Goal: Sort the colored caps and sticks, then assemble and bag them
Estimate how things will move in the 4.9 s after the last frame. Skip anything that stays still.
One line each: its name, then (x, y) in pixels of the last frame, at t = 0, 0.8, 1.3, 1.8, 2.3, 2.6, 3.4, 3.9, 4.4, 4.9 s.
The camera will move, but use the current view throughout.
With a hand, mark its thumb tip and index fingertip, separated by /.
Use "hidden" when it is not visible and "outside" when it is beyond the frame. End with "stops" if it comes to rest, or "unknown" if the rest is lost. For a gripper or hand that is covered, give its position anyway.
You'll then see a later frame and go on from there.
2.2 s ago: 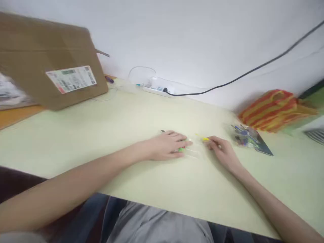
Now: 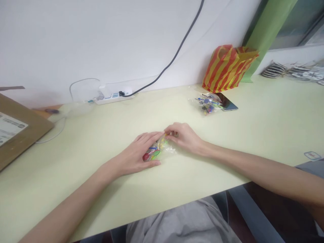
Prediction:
clear plastic bag of colored caps and sticks: (156, 149) (153, 145) (152, 140) (151, 141) (139, 110) (145, 123) (146, 120) (148, 121) stops
yellow cap and stick: (163, 138) (158, 138) (157, 135) (155, 136) (132, 98) (131, 114) (143, 112) (146, 110) (143, 108) (147, 109)
left hand: (162, 164)/(166, 135) (157, 156)/(158, 128) (155, 150)/(154, 122) (154, 149)/(153, 123) (142, 115)/(124, 94) (143, 127)/(141, 114) (146, 130)/(145, 122) (148, 131)/(148, 122) (150, 132)/(150, 124) (150, 132)/(150, 129)
right hand: (167, 136)/(163, 135) (171, 137)/(156, 137) (168, 132)/(157, 123) (164, 139)/(165, 139) (127, 90)/(127, 92) (135, 103)/(136, 102) (141, 105)/(137, 107) (143, 111)/(146, 113) (137, 105)/(142, 110) (141, 108)/(145, 110)

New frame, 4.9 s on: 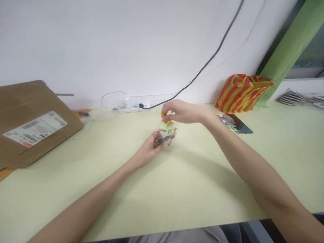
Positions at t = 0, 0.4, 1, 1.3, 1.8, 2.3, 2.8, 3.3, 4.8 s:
clear plastic bag of colored caps and sticks: (167, 134) (166, 135) (161, 137) (163, 143) (160, 147) (158, 145) (158, 147) (173, 162) (169, 159)
yellow cap and stick: (168, 122) (167, 133) (162, 140) (162, 142) (160, 146) (159, 144) (156, 146) (172, 159) (166, 156)
left hand: (166, 143)/(166, 140) (169, 145)/(165, 144) (171, 149)/(165, 126) (169, 143)/(170, 131) (157, 132)/(168, 136) (152, 127)/(158, 122) (159, 131)/(156, 123) (163, 134)/(166, 129) (172, 147)/(165, 130)
right hand: (164, 121)/(166, 123) (163, 127)/(167, 128) (159, 116)/(150, 120) (158, 115)/(157, 121) (159, 124)/(158, 123) (161, 122)/(159, 125) (166, 129)/(164, 125) (179, 131)/(178, 137) (180, 134)/(182, 138)

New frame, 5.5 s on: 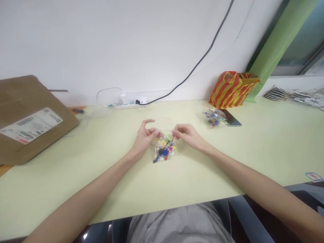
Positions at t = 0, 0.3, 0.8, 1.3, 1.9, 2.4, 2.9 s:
clear plastic bag of colored caps and sticks: (165, 145) (165, 147) (164, 154) (168, 153) (180, 134) (219, 107) (211, 116)
yellow cap and stick: (164, 143) (163, 144) (162, 150) (167, 150) hidden hidden hidden
left hand: (162, 131)/(155, 122) (158, 127)/(154, 122) (157, 129)/(159, 135) (166, 131)/(161, 124) (165, 129)/(167, 133) (168, 137)/(169, 144) (167, 139)/(165, 146)
right hand: (171, 131)/(175, 139) (172, 126)/(175, 134) (177, 131)/(173, 136) (166, 133)/(171, 137) (181, 113)/(181, 118) (219, 94)/(217, 94) (195, 106)/(196, 107)

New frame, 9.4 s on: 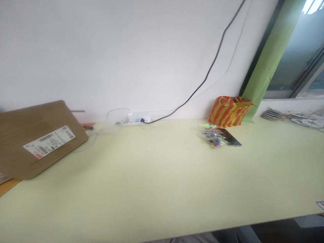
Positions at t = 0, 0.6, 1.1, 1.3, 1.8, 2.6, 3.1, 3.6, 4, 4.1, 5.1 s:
bunch of colored caps and sticks: (209, 128) (209, 128) (209, 128) (209, 128) (207, 117) (175, 157) (183, 153) (171, 148) stops
empty clear plastic bag: hidden hidden hidden hidden (206, 122) (164, 157) (176, 159) (175, 131) (172, 130) (174, 145) (165, 156)

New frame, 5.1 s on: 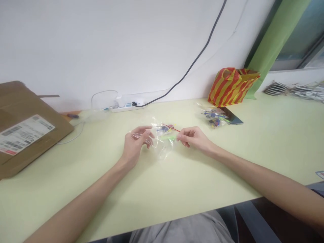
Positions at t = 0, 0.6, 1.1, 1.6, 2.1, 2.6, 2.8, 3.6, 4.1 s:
empty clear plastic bag: (160, 142) (161, 115) (159, 125) (157, 128) (163, 121) (150, 123) (124, 117) (131, 135) (131, 135)
left hand: (152, 130)/(153, 129) (158, 134)/(160, 141) (150, 130)/(154, 133) (147, 129)/(154, 134) (154, 133)/(158, 137) (143, 125)/(148, 129) (123, 119)/(126, 120) (159, 145)/(165, 132) (160, 148)/(167, 136)
right hand: (176, 135)/(179, 143) (177, 134)/(179, 136) (174, 141)/(177, 142) (178, 134)/(181, 137) (179, 130)/(182, 134) (178, 134)/(179, 138) (182, 130)/(180, 131) (180, 132)/(170, 126) (185, 135)/(169, 128)

